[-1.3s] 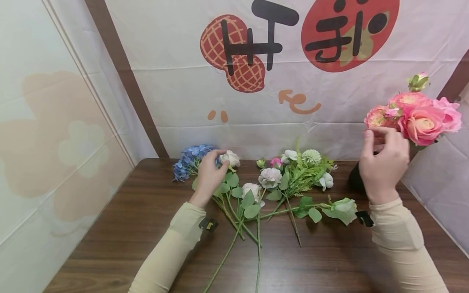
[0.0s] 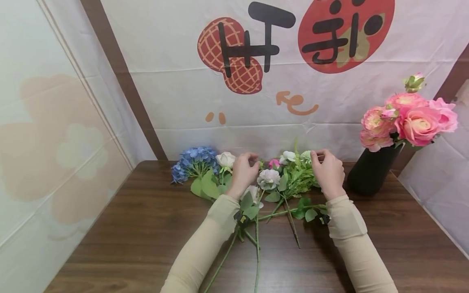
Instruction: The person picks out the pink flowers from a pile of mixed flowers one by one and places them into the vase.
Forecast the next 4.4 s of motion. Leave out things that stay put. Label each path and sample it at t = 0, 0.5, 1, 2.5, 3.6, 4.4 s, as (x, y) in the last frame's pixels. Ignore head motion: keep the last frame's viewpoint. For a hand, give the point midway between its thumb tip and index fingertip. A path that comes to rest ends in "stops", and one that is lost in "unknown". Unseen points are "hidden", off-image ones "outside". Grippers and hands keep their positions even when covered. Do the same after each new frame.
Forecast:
magenta rose with leafy stem: (274, 164) (274, 164) hidden (271, 158) (254, 135) (249, 131)
left hand: (249, 159) (261, 158) (268, 166) (262, 172) (250, 152) (245, 150)
right hand: (303, 152) (295, 156) (293, 160) (292, 163) (277, 156) (267, 152)

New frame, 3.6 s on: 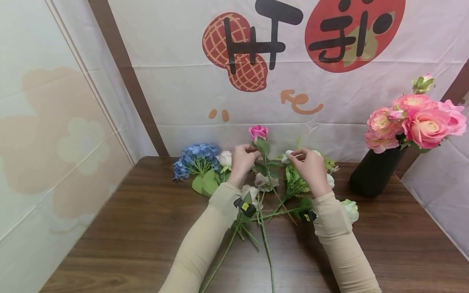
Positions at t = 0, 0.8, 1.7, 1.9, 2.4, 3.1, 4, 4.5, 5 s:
magenta rose with leafy stem: (258, 133) (254, 129) (257, 126) (260, 128) (266, 133) (327, 109) (411, 97) (425, 97) (424, 91)
left hand: (253, 151) (249, 149) (260, 141) (262, 142) (261, 148) (239, 148) (204, 158) (186, 161) (170, 164)
right hand: (281, 155) (270, 151) (264, 157) (265, 157) (268, 157) (312, 136) (384, 119) (408, 110) (409, 107)

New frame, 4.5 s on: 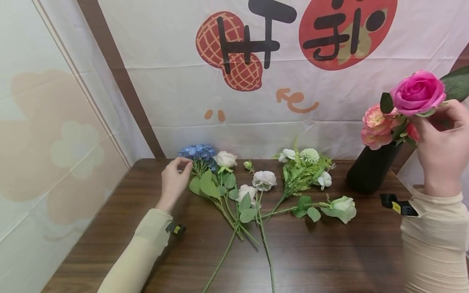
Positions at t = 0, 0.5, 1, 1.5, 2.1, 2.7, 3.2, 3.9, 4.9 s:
magenta rose with leafy stem: (418, 94) (418, 88) (426, 57) (406, 64) (416, 65) (434, 66) (427, 61) (434, 68) (468, 80)
left hand: (182, 162) (166, 166) (158, 167) (157, 167) (155, 167) stops
right hand: (402, 106) (403, 103) (408, 92) (403, 87) (405, 92) (411, 97) (403, 93) (409, 96) (441, 93)

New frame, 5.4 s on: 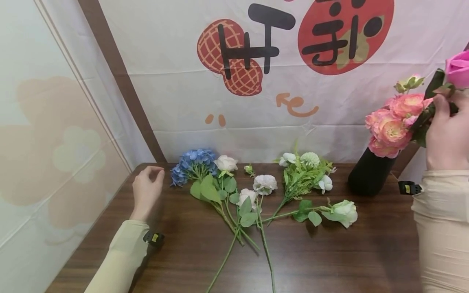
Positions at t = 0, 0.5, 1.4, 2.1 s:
magenta rose with leafy stem: (459, 70) (450, 86) (438, 110) (436, 116)

